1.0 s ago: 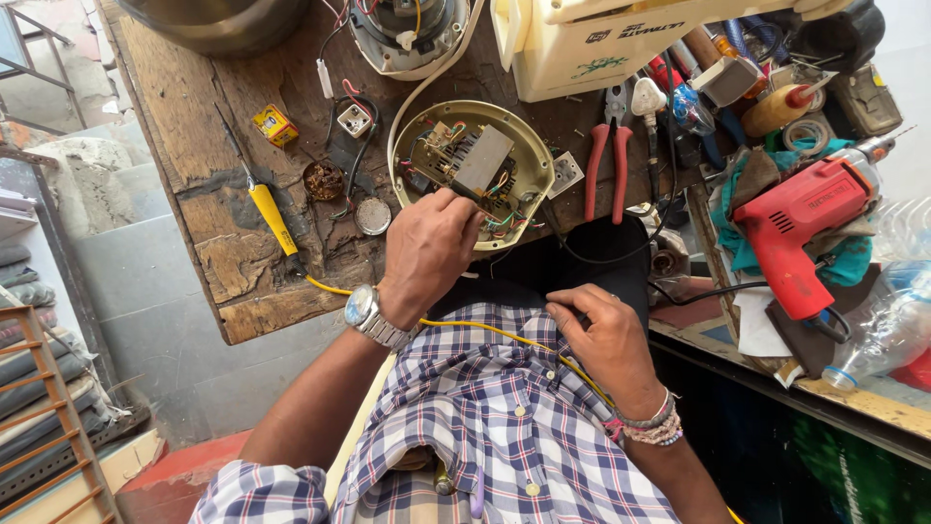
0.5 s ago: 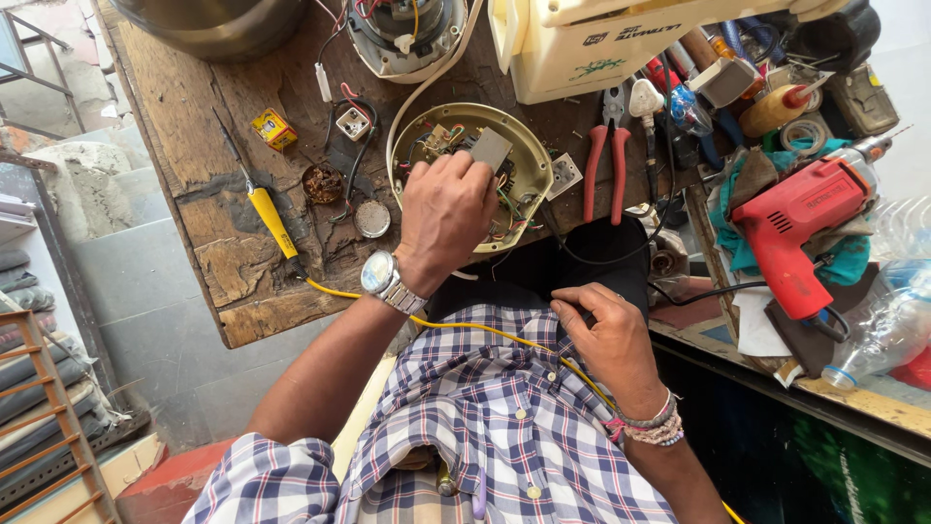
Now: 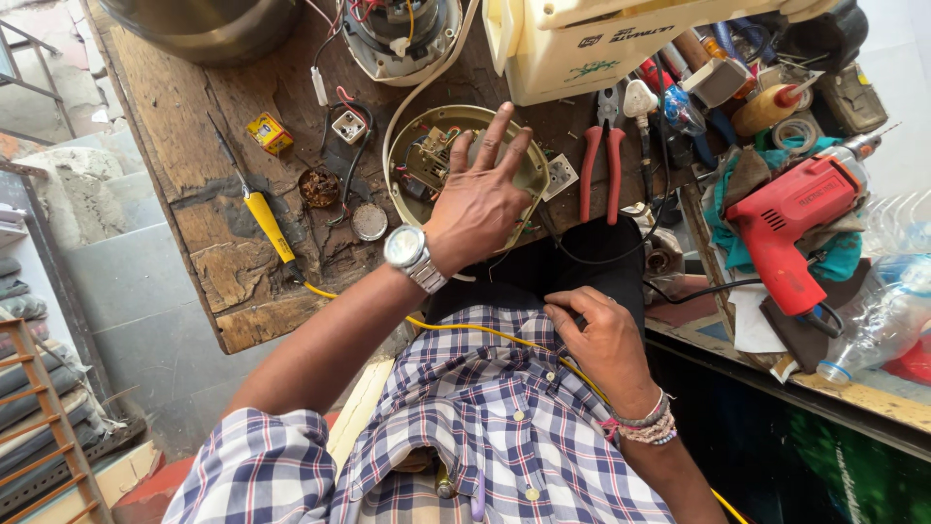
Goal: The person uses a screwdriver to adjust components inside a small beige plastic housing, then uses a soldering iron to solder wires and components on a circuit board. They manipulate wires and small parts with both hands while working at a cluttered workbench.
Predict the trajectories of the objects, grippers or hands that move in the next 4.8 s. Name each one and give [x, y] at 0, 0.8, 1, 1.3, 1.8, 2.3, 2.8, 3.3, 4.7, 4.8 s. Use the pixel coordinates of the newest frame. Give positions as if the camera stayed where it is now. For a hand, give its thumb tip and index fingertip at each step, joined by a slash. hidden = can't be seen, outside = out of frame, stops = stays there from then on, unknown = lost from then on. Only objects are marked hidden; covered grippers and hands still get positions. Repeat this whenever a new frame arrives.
black cable with thin wire ends: [547, 223] [547, 223] [547, 223] [547, 223] [547, 223] [547, 223] [547, 223] [544, 234] [525, 241] [523, 243]
left hand: [516, 209]/[513, 216] [522, 200]/[501, 208] [521, 199]/[505, 203] [505, 202]/[501, 210] [511, 196]/[503, 208] [509, 205]/[497, 212] [501, 197]/[529, 181] [495, 247]/[495, 236] [500, 274]/[485, 278] [499, 274]/[484, 278]
right hand: [549, 309]/[550, 301] [552, 310]/[554, 302] [552, 311]/[554, 303] [552, 309]/[555, 302] [551, 309]/[553, 301] [546, 299]/[549, 291] [552, 303]/[555, 296] [539, 238]/[539, 222] [532, 218]/[529, 235] [533, 221]/[531, 234]

